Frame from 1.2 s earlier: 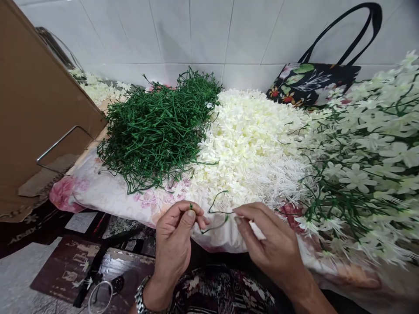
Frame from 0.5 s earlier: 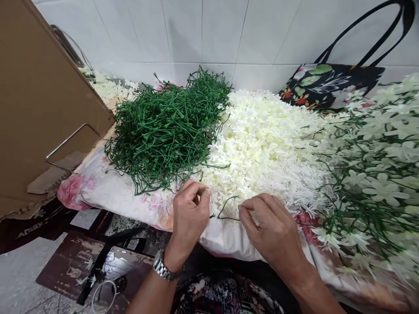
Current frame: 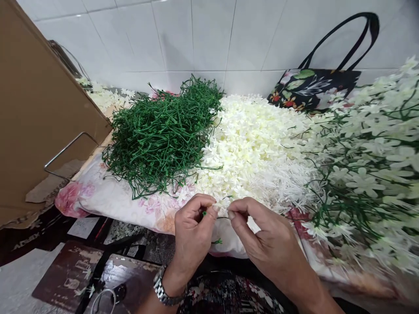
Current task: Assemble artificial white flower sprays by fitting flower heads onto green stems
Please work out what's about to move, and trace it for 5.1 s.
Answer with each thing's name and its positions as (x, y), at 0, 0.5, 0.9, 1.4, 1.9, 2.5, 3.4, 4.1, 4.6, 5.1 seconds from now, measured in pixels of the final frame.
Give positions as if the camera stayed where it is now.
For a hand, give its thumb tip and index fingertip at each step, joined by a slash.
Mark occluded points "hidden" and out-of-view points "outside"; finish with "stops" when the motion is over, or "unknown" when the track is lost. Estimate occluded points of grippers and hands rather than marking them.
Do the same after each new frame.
thin green branched stem: (216, 218) (222, 215) (221, 218) (216, 222) (229, 223) (229, 216) stops
small white flower head: (224, 208) (227, 215) (232, 219) (231, 223) (249, 223) (242, 228) (239, 225) (242, 231) (238, 229) (234, 228)
left hand: (214, 206)/(217, 212) (220, 218)/(230, 225) (223, 224)/(231, 225) (225, 222)/(224, 224) (229, 226)/(244, 231) (229, 234)/(234, 254) (228, 236)/(232, 247) (229, 233)/(237, 249) (230, 230)/(230, 249) (228, 229)/(226, 246)
right hand: (238, 212)/(231, 216) (238, 213)/(231, 219) (242, 218)/(235, 222) (232, 234)/(234, 213) (253, 227)/(254, 233) (252, 229)/(245, 237) (246, 223)/(242, 236) (251, 234)/(245, 238) (246, 227)/(243, 234) (241, 225)/(237, 232)

